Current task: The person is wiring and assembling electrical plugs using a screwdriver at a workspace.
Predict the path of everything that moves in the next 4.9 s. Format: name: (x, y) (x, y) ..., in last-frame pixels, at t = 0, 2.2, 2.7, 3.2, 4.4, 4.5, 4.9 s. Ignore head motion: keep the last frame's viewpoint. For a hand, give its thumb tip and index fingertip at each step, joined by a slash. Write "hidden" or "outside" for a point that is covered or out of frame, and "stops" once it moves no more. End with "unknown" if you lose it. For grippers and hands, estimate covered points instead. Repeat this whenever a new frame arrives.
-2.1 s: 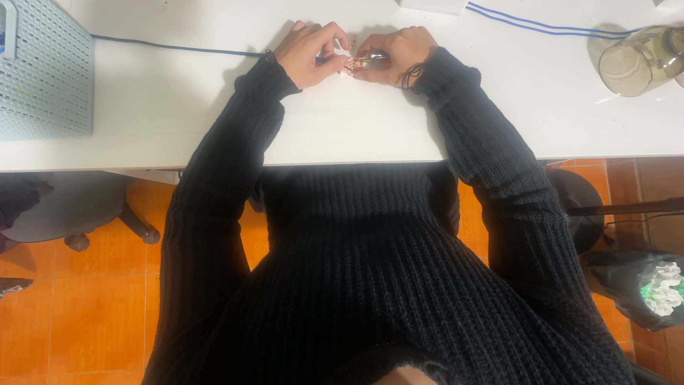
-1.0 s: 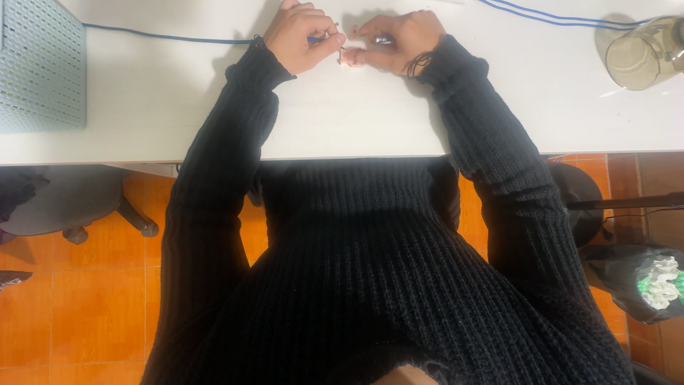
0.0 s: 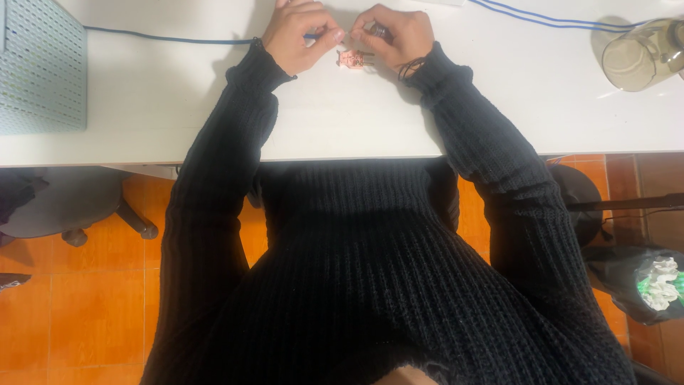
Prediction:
clear-handled screwdriver: (376, 30) hidden hidden (370, 27) (364, 21) (364, 22) (362, 27)
left hand: (341, 30)/(328, 44) (362, 51)/(363, 41) (360, 64)/(358, 56) (360, 65)/(346, 59) (358, 71)/(341, 64) stops

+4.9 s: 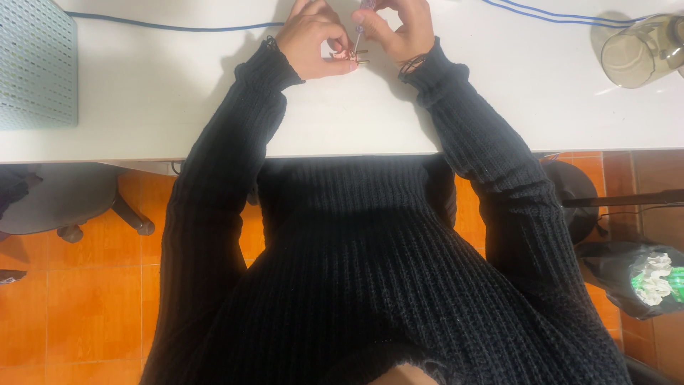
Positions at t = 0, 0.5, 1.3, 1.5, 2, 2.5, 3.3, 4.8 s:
pink plug cover: (378, 31) (378, 31) (378, 31) (371, 34) (361, 40) (342, 57) (348, 56) (350, 53)
clear-handled screwdriver: (361, 21) (361, 16) (389, 15) (393, 15) (386, 32) (364, 55) (375, 48) (375, 49)
left hand: (356, 66)/(342, 59) (357, 69)/(341, 62) (358, 66)/(354, 53) (337, 27)/(337, 18) (331, 16)/(308, 26) (332, 30)/(324, 32) (330, 27)/(324, 31) (334, 18)/(329, 30)
right hand: (355, 9)/(369, 13) (368, 9)/outside unknown

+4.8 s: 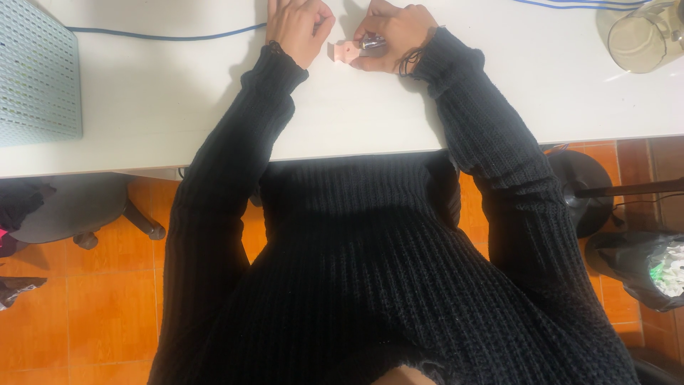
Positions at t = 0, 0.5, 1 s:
left hand: (328, 14)/(323, 26) (334, 15)/(324, 26) (345, 22)/(339, 31)

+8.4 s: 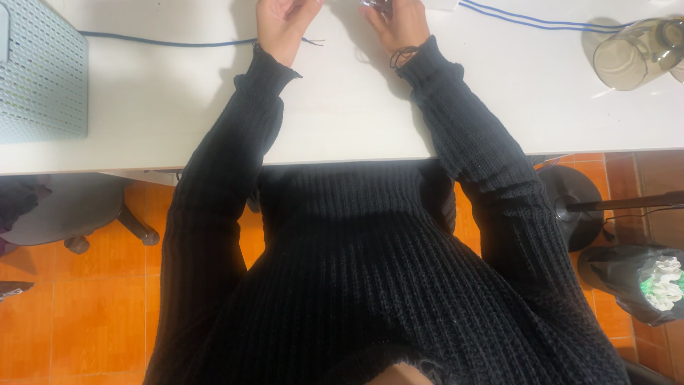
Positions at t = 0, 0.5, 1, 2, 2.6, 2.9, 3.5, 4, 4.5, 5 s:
clear-handled screwdriver: (373, 3) (364, 6) (365, 5) (368, 3) (343, 4) (340, 22) stops
right hand: (359, 10)/outside (360, 8)/(374, 3) (360, 4)/(381, 12) (359, 7)/(371, 8) (349, 11)/(348, 19) (345, 28)/(354, 23) (344, 30)/(357, 28) stops

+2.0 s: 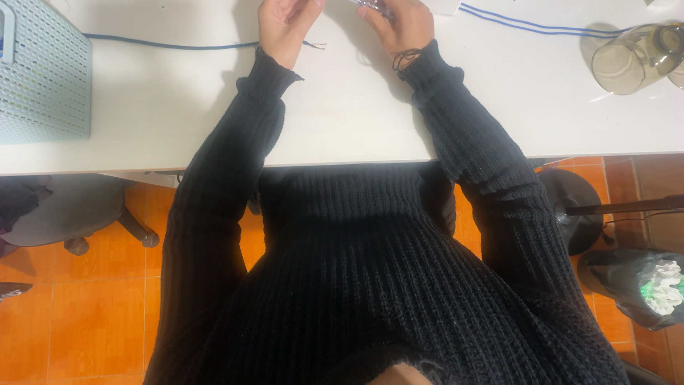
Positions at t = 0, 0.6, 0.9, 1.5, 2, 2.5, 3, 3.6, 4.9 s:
clear-handled screwdriver: (369, 4) (344, 5) (341, 24) (342, 24) (342, 25) (342, 23) (343, 22) (342, 23) hidden
right hand: (360, 9)/(372, 10) (350, 13)/(350, 20) (346, 30)/(355, 25) (345, 31)/(358, 30) (346, 31)/(357, 29) (346, 30)/(358, 28) (348, 29)/(359, 29) (346, 28)/(359, 29) (346, 18)/outside

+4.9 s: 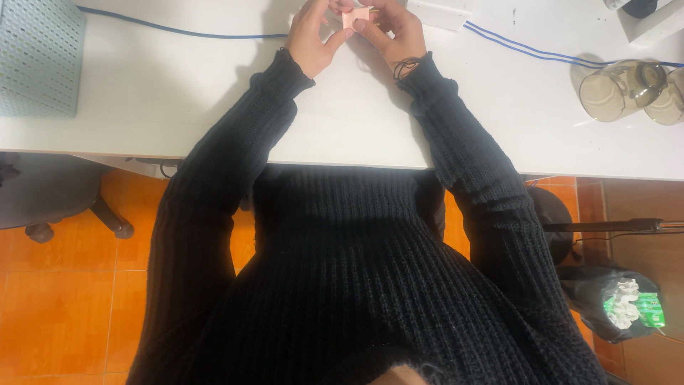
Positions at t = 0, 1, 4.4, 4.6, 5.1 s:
dark blue cable with stripped end: (189, 33) (189, 33) (193, 10) (193, 4) outside
left hand: (350, 28)/(348, 9) (350, 32)/(350, 15) (324, 17)/(310, 22) outside/(295, 13) outside/(313, 16)
right hand: (357, 22)/(357, 3) (357, 25)/(357, 10) (391, 1)/(382, 0) (372, 6)/(367, 4) (343, 9)/(346, 17)

